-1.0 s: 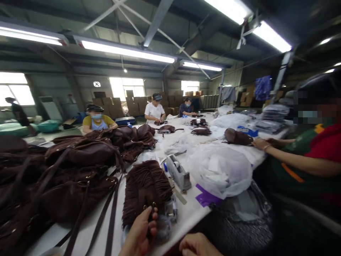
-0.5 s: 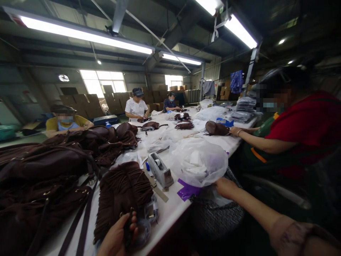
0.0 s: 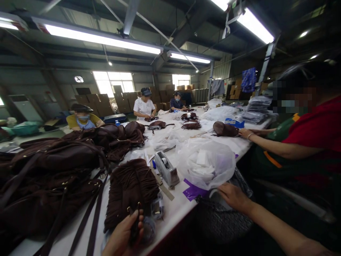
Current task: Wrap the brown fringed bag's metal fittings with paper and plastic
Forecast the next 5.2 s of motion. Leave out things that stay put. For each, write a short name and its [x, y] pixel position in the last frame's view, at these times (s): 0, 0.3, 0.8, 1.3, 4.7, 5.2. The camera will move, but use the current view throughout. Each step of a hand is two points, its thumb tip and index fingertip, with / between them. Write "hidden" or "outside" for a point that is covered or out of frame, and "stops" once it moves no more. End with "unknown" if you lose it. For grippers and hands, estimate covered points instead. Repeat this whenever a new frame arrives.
brown fringed bag: [132, 191] [131, 193] [125, 198] [126, 196] [130, 191] [134, 192]
white wrapping paper sheet: hidden [193, 222] [147, 239] [154, 229] [139, 226] [139, 230]
left hand: [139, 214]/[140, 212] [138, 210]/[140, 214] [140, 227]/[140, 221] [136, 229]/[132, 228] [133, 210]/[136, 214] [141, 211]/[139, 211]

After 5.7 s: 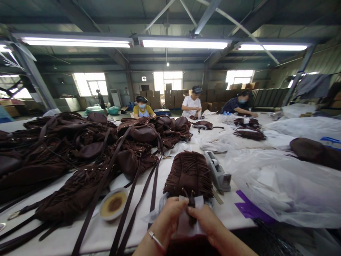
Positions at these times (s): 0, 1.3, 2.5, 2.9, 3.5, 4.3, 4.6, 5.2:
white wrapping paper sheet: [192, 206] [188, 204] [186, 204] [187, 197] [187, 202] [186, 201] stops
left hand: [191, 198]/[189, 202] [188, 195]/[191, 205] [187, 204]/[190, 206] [188, 198]/[190, 207] [186, 197]/[190, 208] [184, 198]/[188, 205] [184, 200]/[189, 207] [184, 203]/[189, 208]
right hand: [187, 208]/[184, 204] [190, 202]/[192, 206] [188, 201]/[185, 203] [188, 214]/[179, 206] [225, 180]/[220, 177] [229, 179]/[228, 183] [230, 182]/[231, 186] [186, 200]/[188, 208]

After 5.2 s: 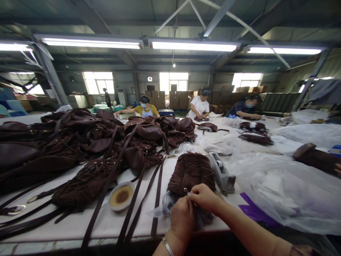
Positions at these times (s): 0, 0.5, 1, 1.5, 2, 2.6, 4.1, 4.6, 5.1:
white wrapping paper sheet: [189, 197] [190, 200] [190, 203] [191, 208] [192, 209] [192, 210] hidden hidden hidden
left hand: [189, 200]/[193, 205] [188, 201]/[190, 200] [189, 200]/[192, 205] [190, 200]/[193, 203] [190, 192]/[191, 203] [191, 207]/[196, 216] unknown
right hand: [190, 197]/[193, 204] [193, 198]/[194, 201] [196, 197]/[190, 190] [194, 199]/[191, 193] [193, 195]/[197, 205] [191, 200]/[198, 209] unknown

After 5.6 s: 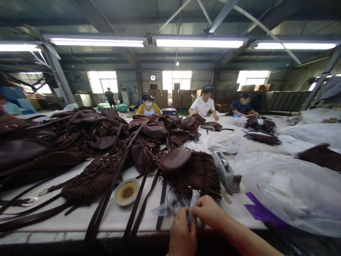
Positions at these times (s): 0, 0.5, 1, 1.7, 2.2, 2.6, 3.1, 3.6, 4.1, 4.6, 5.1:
left hand: [190, 217]/[190, 213] [190, 216]/[193, 212] [194, 212]/[195, 212] [198, 210]/[197, 213] stops
right hand: [195, 211]/[197, 217] [197, 214]/[198, 224] [197, 217]/[200, 217] [200, 212]/[202, 216] [200, 208]/[204, 217] [202, 208]/[203, 213] [201, 210]/[200, 214] [200, 204]/[201, 216] [200, 209]/[202, 216] [198, 210]/[202, 219] [201, 206]/[205, 215]

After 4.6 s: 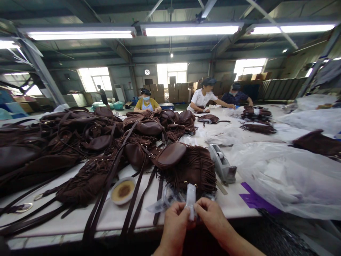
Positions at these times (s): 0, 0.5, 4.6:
brown fringed bag: [195, 169] [195, 169] [191, 154]
white wrapping paper sheet: [191, 201] [192, 201] [199, 175]
long clear plastic strap sleeve: [161, 205] [161, 205] [192, 206]
right hand: [193, 204]/[198, 213] [195, 202]/[200, 209] [196, 198]/[193, 202]

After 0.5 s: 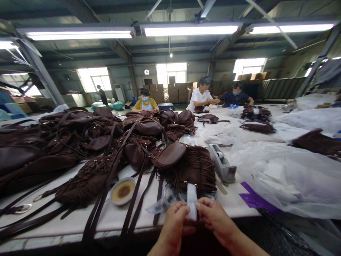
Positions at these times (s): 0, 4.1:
brown fringed bag: [195, 169] [191, 154]
white wrapping paper sheet: [192, 201] [199, 174]
long clear plastic strap sleeve: [160, 205] [192, 205]
right hand: [195, 201]/[200, 209] [196, 198]/[193, 202]

